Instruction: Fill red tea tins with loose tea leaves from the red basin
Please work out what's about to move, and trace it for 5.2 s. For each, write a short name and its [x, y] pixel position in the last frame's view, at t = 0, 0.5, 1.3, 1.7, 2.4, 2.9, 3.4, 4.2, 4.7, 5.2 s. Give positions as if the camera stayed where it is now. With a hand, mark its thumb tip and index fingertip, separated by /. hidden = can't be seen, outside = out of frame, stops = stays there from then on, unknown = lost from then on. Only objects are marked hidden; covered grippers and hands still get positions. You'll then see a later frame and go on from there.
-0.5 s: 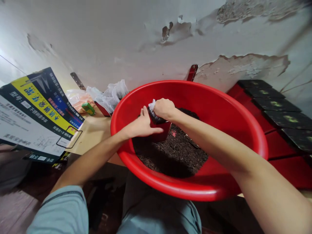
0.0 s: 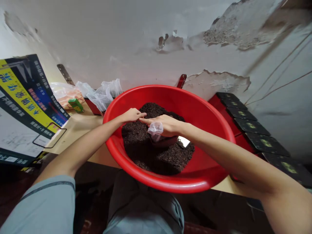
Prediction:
red tea tin: [162, 138] [164, 140] [158, 137] [153, 134] [155, 137] [156, 132] [155, 133] [147, 136] [154, 132] [164, 116]
clear plastic liner bag: [156, 130] [160, 120] [163, 126] [156, 125] [163, 128] [163, 125] [160, 125] hidden hidden hidden
black tin lid with gold emblem: [171, 117] [171, 117] [171, 117] [171, 117] [171, 117] [169, 116] [169, 114] [151, 123] [153, 119] [165, 102]
left hand: [144, 118]/[142, 120] [168, 144]/[164, 115] [150, 131]/[161, 124] [147, 132]/[162, 118] [155, 141]/[166, 125] [160, 140]/[164, 129] [160, 140]/[161, 131] [141, 130]/[152, 115] [146, 126]/[158, 113] [158, 117]/[156, 89]
right hand: [151, 129]/[139, 120] [159, 117]/[160, 117] [151, 122]/[149, 117] [162, 137]/[159, 133] [177, 126]/[174, 125] [174, 122]/[170, 114] [167, 112]/[165, 107] [147, 135]/[153, 113] [147, 129]/[155, 112] [160, 123]/[176, 89]

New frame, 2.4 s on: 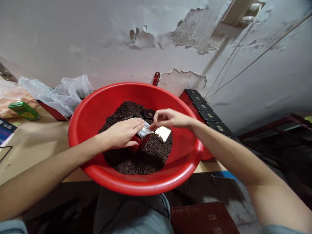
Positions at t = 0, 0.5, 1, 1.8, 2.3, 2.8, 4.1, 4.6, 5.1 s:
red tea tin: [135, 140] [136, 136] [136, 136] [130, 138] [133, 134] [137, 116] [153, 111] [264, 63] [187, 91]
black tin lid with gold emblem: [148, 115] [148, 114] [148, 114] [132, 124] [131, 120] [136, 103] [183, 108] [264, 52] [195, 82]
left hand: [136, 143]/[145, 126] [141, 141]/[144, 130] [141, 142]/[141, 132] [120, 133]/[130, 117] [125, 129]/[136, 114] [136, 119]/[131, 89] [211, 89]/[216, 17] [227, 78]/outside [188, 92]/[195, 75]
right hand: [156, 125]/[152, 124] [153, 119]/[149, 112] [145, 112]/[143, 106] [127, 138]/[131, 114] [126, 132]/[133, 113] [139, 125]/[151, 88] [158, 119]/[159, 83] [213, 98]/[245, 77] [184, 115]/[190, 102]

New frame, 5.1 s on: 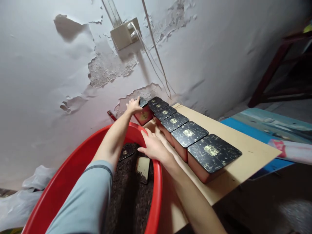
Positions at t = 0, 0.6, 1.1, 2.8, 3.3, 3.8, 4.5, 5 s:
black tin lid with gold emblem: [142, 102] [145, 108] [141, 113] stops
red tea tin: hidden hidden hidden hidden [78, 208] [78, 208] [89, 194] [87, 195]
clear plastic liner bag: hidden hidden hidden hidden [64, 192] [75, 187] [83, 186] [81, 189]
left hand: [143, 114]/[139, 96] [144, 117]/[143, 107] [92, 163]/[101, 151] unknown
right hand: [139, 149]/[140, 130] [142, 149]/[141, 132] [126, 161]/[118, 146] unknown

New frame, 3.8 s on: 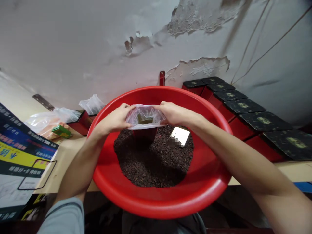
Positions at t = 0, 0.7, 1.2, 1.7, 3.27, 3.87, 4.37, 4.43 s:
red tea tin: [145, 133] [143, 130] [144, 129] [145, 131] [144, 135] [143, 134] [137, 134] [136, 134]
clear plastic liner bag: [145, 116] [143, 121] [143, 122] [144, 123] [144, 127] [143, 128] [139, 129] [140, 128]
left hand: [131, 125]/[138, 108] [132, 130]/[136, 115] [134, 131]/[138, 117] [136, 139]/[136, 112] [136, 135]/[139, 131] [143, 129]/[144, 131] [141, 132]/[144, 132] [139, 128]/[143, 126]
right hand: [159, 123]/[151, 114] [153, 129]/[144, 112] [152, 125]/[145, 115] [154, 135]/[146, 113] [150, 132]/[153, 128] [148, 128]/[154, 114] unknown

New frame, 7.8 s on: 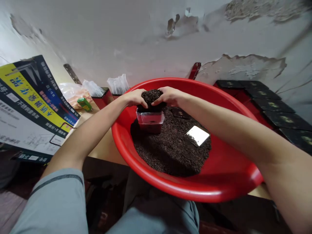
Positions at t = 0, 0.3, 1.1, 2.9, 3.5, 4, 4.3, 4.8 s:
left hand: [149, 109]/[151, 98] [147, 109]/[150, 97] [165, 170]/[165, 140] unknown
right hand: [148, 105]/[150, 98] [151, 108]/[148, 101] [168, 164]/[164, 137] [173, 168]/[160, 157] [159, 110]/[156, 102] [161, 99]/[159, 96] [166, 149]/[170, 132] [165, 171]/[161, 142]

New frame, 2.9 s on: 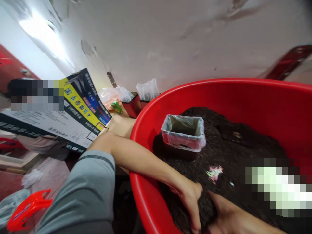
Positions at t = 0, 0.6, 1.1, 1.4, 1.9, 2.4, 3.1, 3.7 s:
right hand: [209, 233]/[187, 194] [196, 134]/[192, 120] [202, 115]/[198, 108] [198, 186]/[210, 158] [193, 228]/[192, 171] [190, 206]/[188, 182] [194, 133]/[190, 130] [209, 159]/[209, 145]

